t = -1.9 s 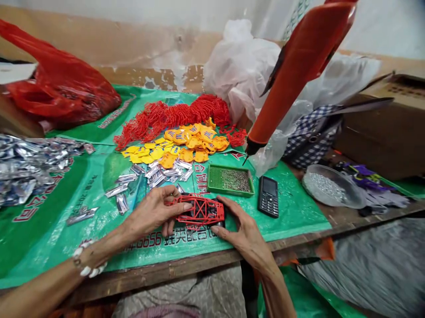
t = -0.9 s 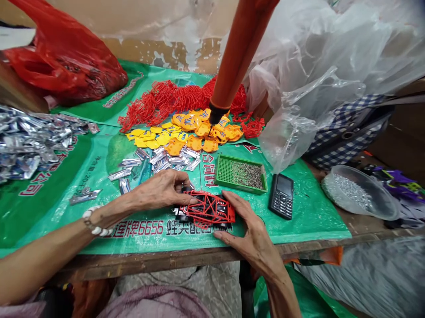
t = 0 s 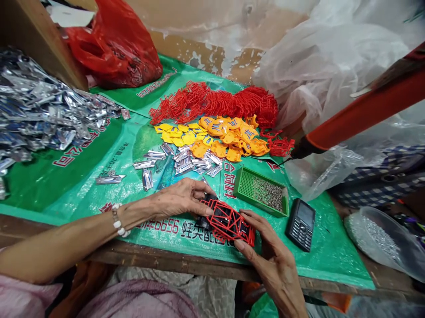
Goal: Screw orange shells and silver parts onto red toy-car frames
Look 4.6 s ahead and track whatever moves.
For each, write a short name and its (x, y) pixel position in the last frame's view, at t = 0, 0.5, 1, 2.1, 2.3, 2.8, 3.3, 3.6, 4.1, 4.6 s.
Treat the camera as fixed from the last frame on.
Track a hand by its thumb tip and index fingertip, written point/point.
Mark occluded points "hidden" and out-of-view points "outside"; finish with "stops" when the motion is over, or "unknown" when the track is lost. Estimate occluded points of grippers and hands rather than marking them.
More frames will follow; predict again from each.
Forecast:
red toy-car frame: (228, 221) (228, 221) (228, 225) (210, 198) (209, 199) (216, 201) (213, 202) (212, 210) (214, 213) (211, 212)
black toy-car chassis: (225, 224) (226, 224) (226, 229) (218, 200) (219, 200) (222, 202) (221, 203) (222, 213) (224, 216) hidden
orange car shell with blue stripes: hidden hidden hidden hidden hidden hidden (243, 188) (244, 232) (252, 229) (229, 215)
left hand: (217, 213)/(218, 201) (218, 222)/(219, 201) (219, 220)/(218, 202) (210, 213)/(215, 195) (210, 215)/(215, 195) (209, 216)/(216, 201) (212, 216)/(219, 194) (213, 223)/(221, 197) (215, 227)/(224, 201) (209, 223)/(233, 206)
right hand: (238, 238)/(241, 217) (242, 239)/(243, 218) (235, 247)/(242, 224) (215, 242)/(207, 235) (236, 202)/(229, 198) (205, 148)/(210, 142) (246, 182)/(242, 186) (264, 235)/(260, 236) (249, 243)/(251, 226) (223, 231)/(229, 203)

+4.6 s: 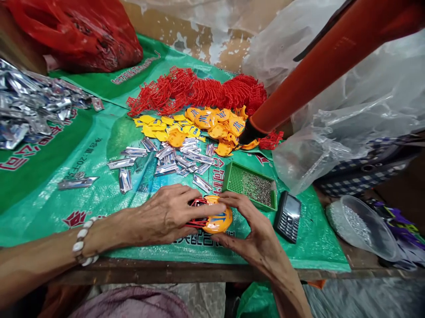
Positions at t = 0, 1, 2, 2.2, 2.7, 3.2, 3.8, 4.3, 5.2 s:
orange car shell with blue stripes: (216, 216) (219, 216) (218, 226) (217, 219) stops
orange-red electric screwdriver: (325, 62) (325, 62) (325, 62) (325, 62) (325, 62) (325, 62) (325, 62) (325, 62) outside
left hand: (197, 225)/(221, 206) (197, 227)/(220, 216) (194, 226)/(219, 225) (197, 225)/(218, 217) stops
right hand: (211, 233)/(216, 203) (209, 236)/(217, 202) (228, 231)/(223, 210) (228, 223)/(223, 204) (223, 228)/(225, 196) (220, 229)/(224, 196) (229, 218)/(225, 214) (232, 215)/(230, 232) (331, 66)/(370, 50)

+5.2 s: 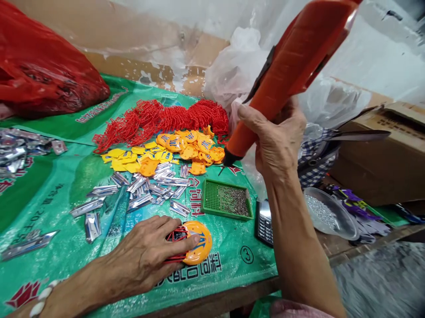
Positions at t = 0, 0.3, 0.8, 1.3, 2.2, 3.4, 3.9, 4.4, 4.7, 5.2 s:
orange-red electric screwdriver: (289, 75) (304, 100) (300, 120) (302, 124) (296, 124) (290, 197) (271, 188) (300, 148) (294, 147) (291, 142)
right hand: (240, 107)/(261, 96) (242, 136)/(252, 129) (241, 142)/(249, 137) (242, 145)/(249, 142) (237, 148)/(248, 143) (247, 186)/(261, 195) (229, 190)/(238, 178) (249, 155)/(258, 152) (245, 156)/(253, 150) (243, 155)/(251, 150)

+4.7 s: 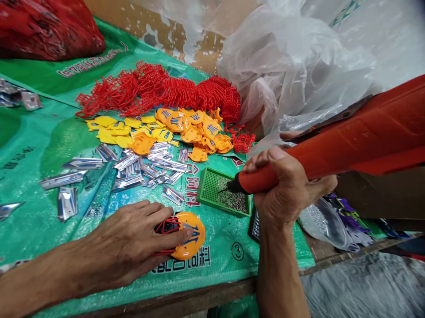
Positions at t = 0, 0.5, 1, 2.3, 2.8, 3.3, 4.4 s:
orange-red electric screwdriver: (345, 143) (342, 136) (325, 173) hidden (315, 170) (385, 150) (343, 147)

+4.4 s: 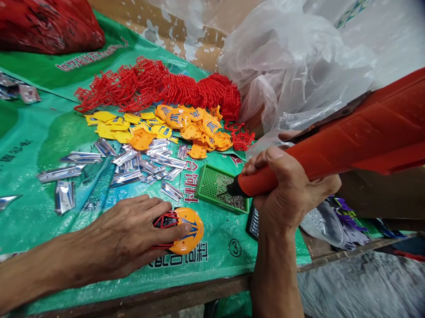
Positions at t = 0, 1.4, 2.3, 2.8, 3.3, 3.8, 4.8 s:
red toy-car frame: (166, 223) (170, 226) (172, 225) (171, 230) (167, 231) (170, 238) (159, 232)
orange car shell with blue stripes: (187, 231) (186, 229) (187, 228) (186, 231) (182, 232) (181, 228) (181, 244)
orange-red electric screwdriver: (342, 141) hidden hidden (312, 152) (251, 37) stops
left hand: (165, 237)/(185, 232) (168, 247)/(189, 228) (169, 248)/(190, 230) (168, 255)/(188, 232) (164, 258)/(187, 231) (168, 255)/(175, 222) (164, 246)/(166, 187)

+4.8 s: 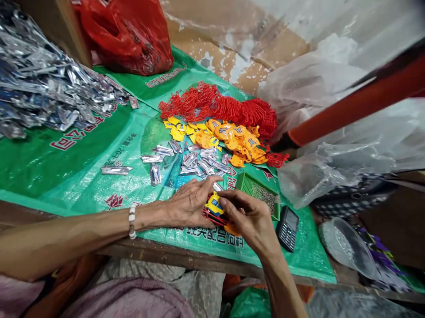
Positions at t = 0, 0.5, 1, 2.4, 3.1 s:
red toy-car frame: (214, 215) (210, 214) (212, 213) (226, 218) (216, 214)
orange car shell with blue stripes: (232, 227) (235, 225) (239, 223) (238, 221) (244, 220)
yellow car roof panel: (216, 204) (213, 207) (218, 208) (218, 210) (224, 211)
left hand: (215, 227)/(223, 183) (218, 226)/(226, 183) (219, 229)/(229, 183) (217, 227)/(233, 189) (221, 227)/(224, 217)
right hand: (222, 201)/(217, 200) (212, 217)/(211, 203) (221, 217)/(221, 201) (215, 218)/(215, 202) (222, 222)/(225, 201)

